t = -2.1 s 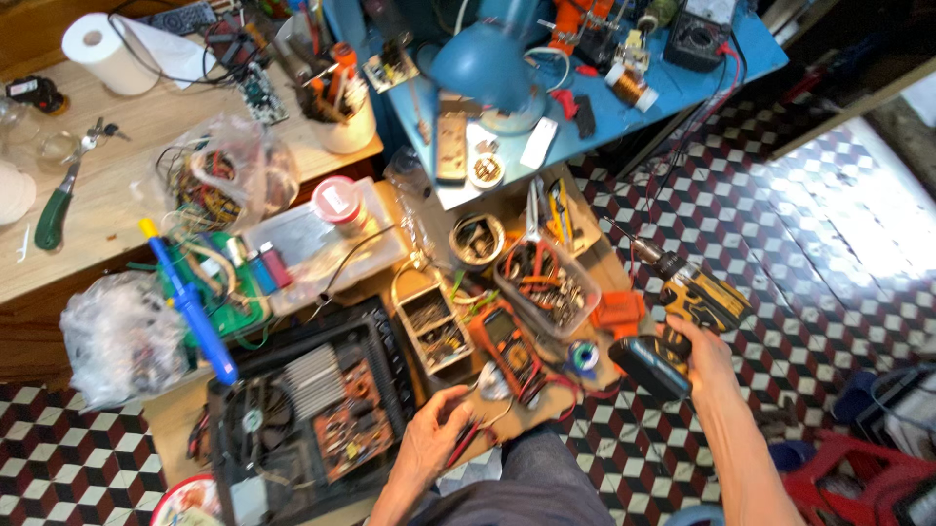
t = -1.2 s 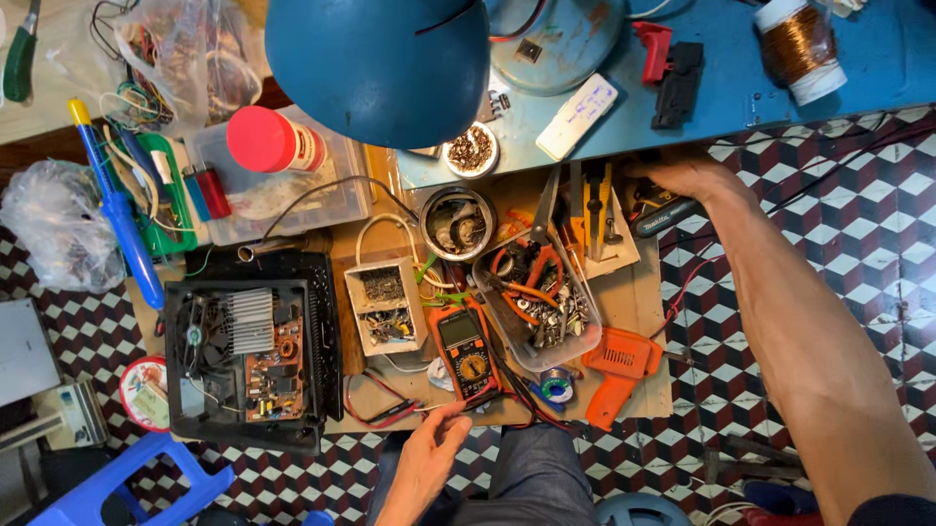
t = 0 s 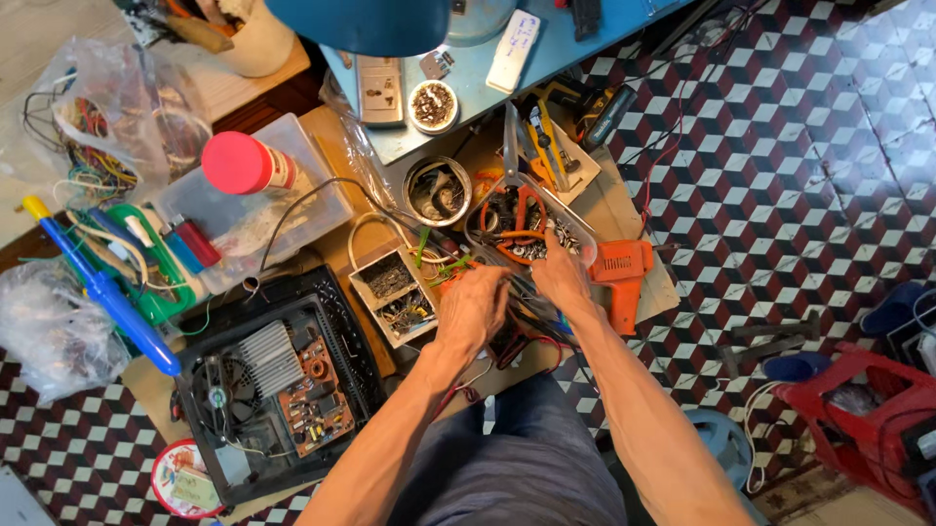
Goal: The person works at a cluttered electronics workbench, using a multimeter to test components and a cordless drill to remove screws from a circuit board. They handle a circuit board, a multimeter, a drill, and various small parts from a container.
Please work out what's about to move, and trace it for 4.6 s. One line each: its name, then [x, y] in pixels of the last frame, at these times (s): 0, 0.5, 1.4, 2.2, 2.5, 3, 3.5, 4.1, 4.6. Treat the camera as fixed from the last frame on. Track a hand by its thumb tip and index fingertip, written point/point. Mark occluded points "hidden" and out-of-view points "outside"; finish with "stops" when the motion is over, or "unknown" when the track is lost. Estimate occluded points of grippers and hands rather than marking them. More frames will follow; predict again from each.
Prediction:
orange-handled scissors: [512, 202] [512, 202] [512, 202] [548, 217] [647, 299] [583, 294] [572, 314] stops
left hand: [504, 284]/[506, 269] [530, 266]/[523, 270] [532, 250]/[534, 224] [502, 299]/[493, 263] [501, 284]/[501, 259] [509, 300]/[517, 264] [502, 310]/[511, 266] stops
right hand: [542, 263]/[554, 225] [566, 278]/[566, 256] [568, 240]/[567, 222] [575, 235]/[579, 230] [659, 316]/[659, 318] [604, 291]/[613, 281] [539, 241]/[540, 231] [535, 232]/[536, 224] [546, 242]/[548, 239]

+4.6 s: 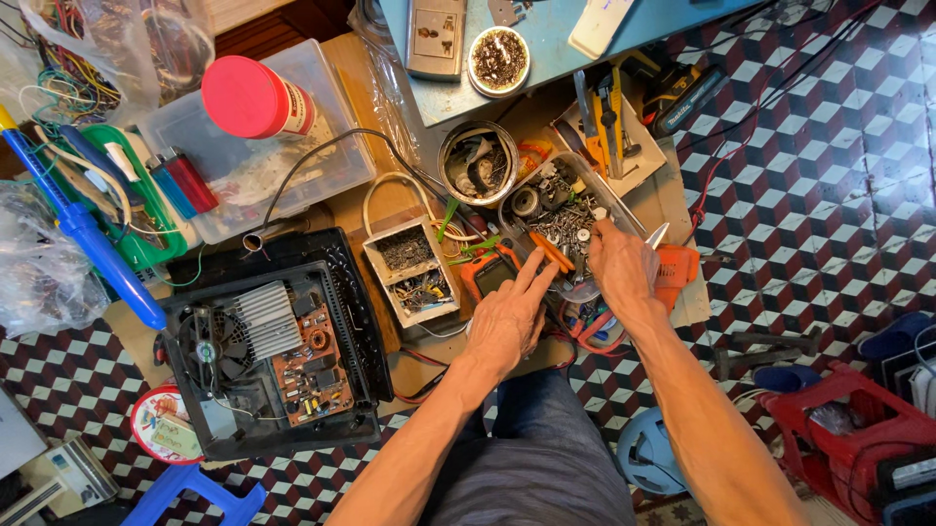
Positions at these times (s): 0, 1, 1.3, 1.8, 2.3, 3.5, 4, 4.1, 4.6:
bunch of yellow utility knives and hand tools: [605, 124] [601, 117] [585, 131] [614, 128] [562, 220] [581, 231] stops
left hand: [535, 310]/[551, 266] [538, 315]/[554, 265] [540, 312]/[554, 265] [539, 312]/[553, 264] [545, 310]/[557, 263] [558, 284]/[564, 255] [611, 167]/[627, 150] [619, 162]/[628, 149] [598, 154]/[607, 136]
right hand: [595, 237]/[597, 232] [575, 148]/[619, 103] [575, 152]/[598, 134] [608, 151]/[621, 123] [554, 240]/[577, 202] [673, 193]/[676, 179] [665, 210]/[661, 207] [665, 215]/[659, 210] [660, 210]/[654, 203]

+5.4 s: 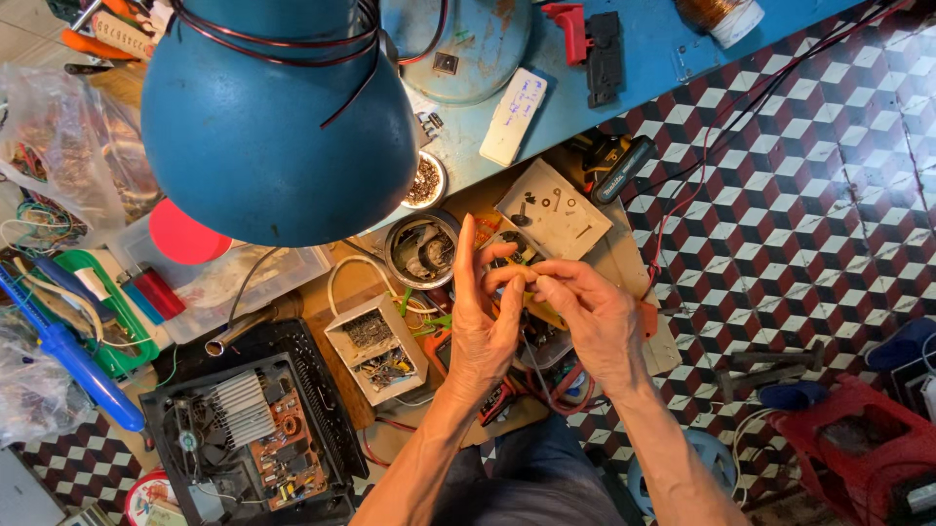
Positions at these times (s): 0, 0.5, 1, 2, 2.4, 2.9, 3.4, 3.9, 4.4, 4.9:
bunch of yellow utility knives and hand tools: [538, 304] [538, 304] [538, 304] [538, 304] [538, 304] [538, 304] [538, 304] [538, 304] [502, 287] [583, 247]
left hand: [518, 283]/[466, 222] [518, 307]/[464, 252] [506, 352]/[513, 356] [533, 355]/[544, 334] [534, 361]/[546, 338] [558, 369]/[567, 340] [545, 390]/[568, 359] [537, 390]/[562, 362] [514, 399]/[528, 374] [492, 403]/[499, 388]
right hand: [548, 286]/[539, 270] [544, 305]/[541, 283] [530, 299]/[525, 282] [522, 308]/[525, 294] [527, 309]/[531, 294] [557, 305]/[558, 300] [643, 289]/[653, 284] [579, 296]/[586, 263] [492, 303]/[514, 263] [571, 263]/[581, 249]

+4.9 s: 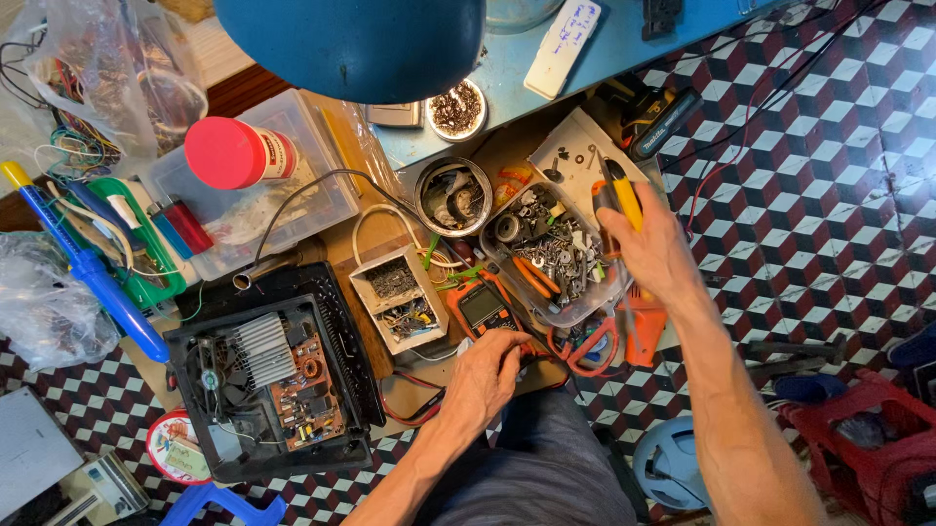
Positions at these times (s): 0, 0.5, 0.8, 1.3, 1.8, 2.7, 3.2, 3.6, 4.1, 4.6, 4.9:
bunch of yellow utility knives and hand tools: [622, 197] [581, 148] [608, 172] stops
orange-handled pliers: [535, 278] [535, 278] [535, 278] [535, 278] [530, 274] [552, 334] [541, 337] stops
left hand: [515, 350]/[523, 337] [520, 355]/[525, 342] [518, 346]/[524, 334] [519, 348]/[522, 336] [517, 348]/[521, 335] [513, 366]/[517, 352] [513, 385]/[518, 370] [515, 367]/[517, 352] [503, 360]/[507, 345] stops
right hand: [607, 214]/[618, 201] [582, 170]/[594, 144] [561, 251]/[559, 244] [546, 268]/[538, 245] [551, 265]/[548, 253] [570, 332]/[565, 332] [572, 300]/[570, 287] [563, 263]/[568, 262] [557, 272]/[561, 273] [570, 269]/[573, 265] [571, 269]/[574, 259]

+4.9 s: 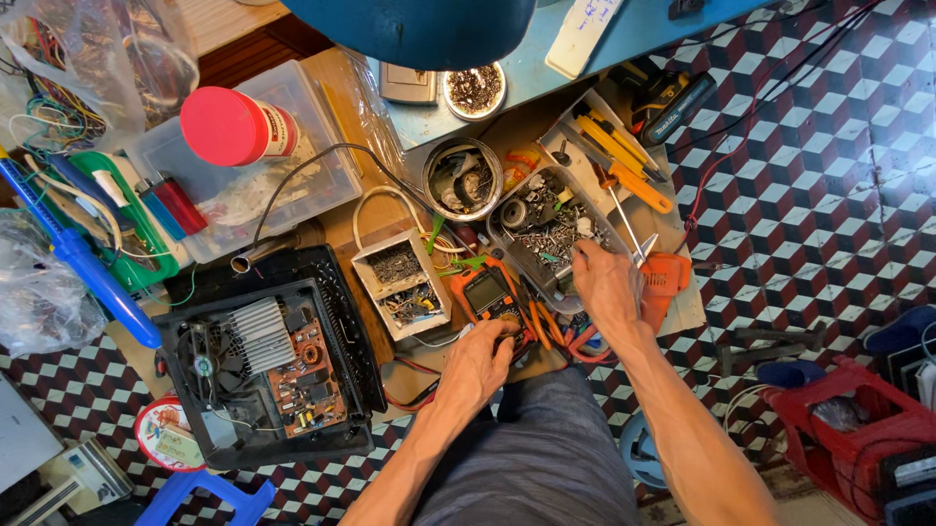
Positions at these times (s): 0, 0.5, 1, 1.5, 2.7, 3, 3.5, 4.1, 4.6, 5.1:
metal tweezers: hidden hidden hidden hidden [583, 175] [588, 201] hidden hidden hidden hidden
thin metal screwdriver: hidden hidden hidden hidden hidden hidden [531, 246] [561, 259] [567, 312] [569, 344]
left hand: [510, 341]/[512, 327] [507, 343]/[510, 329] [507, 344]/[509, 329] [529, 285]/[535, 271] [515, 338]/[517, 326] [533, 328]/[535, 315] [528, 338]/[530, 320] [523, 347]/[525, 328] [566, 330]/[555, 296] [529, 304]/[536, 300]
right hand: [576, 255]/[578, 247] [578, 241]/[579, 231] [567, 247]/[571, 235] [585, 251]/[592, 244] [605, 200]/[611, 208] [593, 217]/[610, 229] [555, 268]/[560, 251] [591, 278]/[593, 278] [606, 347]/[600, 337] [552, 256]/[564, 251]

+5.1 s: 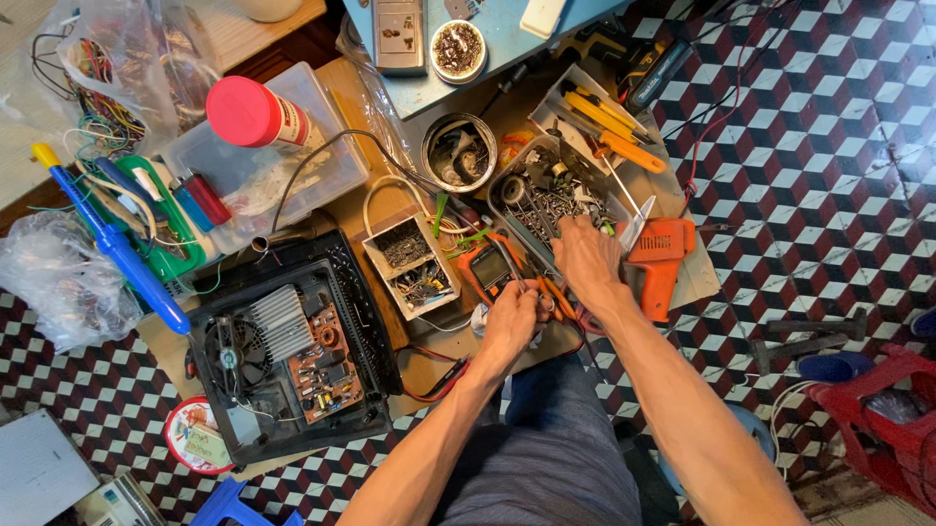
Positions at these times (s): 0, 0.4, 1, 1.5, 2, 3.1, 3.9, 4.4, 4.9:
metal tweezers: hidden [607, 200] [604, 228] [589, 219] [578, 214] [631, 233] [626, 229] [606, 233] [609, 217]
left hand: [532, 288]/[540, 285] [547, 311]/[541, 293] [547, 318]/[550, 311] [527, 329]/[531, 325] [521, 331]/[524, 327] [541, 279]/[541, 265] [503, 217]/[511, 213] [511, 237]/[517, 231] [516, 229]/[511, 212]
right hand: [554, 241]/[565, 236] [601, 239]/[605, 230] [592, 231]/[594, 223] [580, 215]/[581, 212] [570, 216]/[571, 217] [644, 224]/[631, 224] [599, 226]/[597, 224] [591, 233]/[598, 227] [589, 217]/[594, 216]

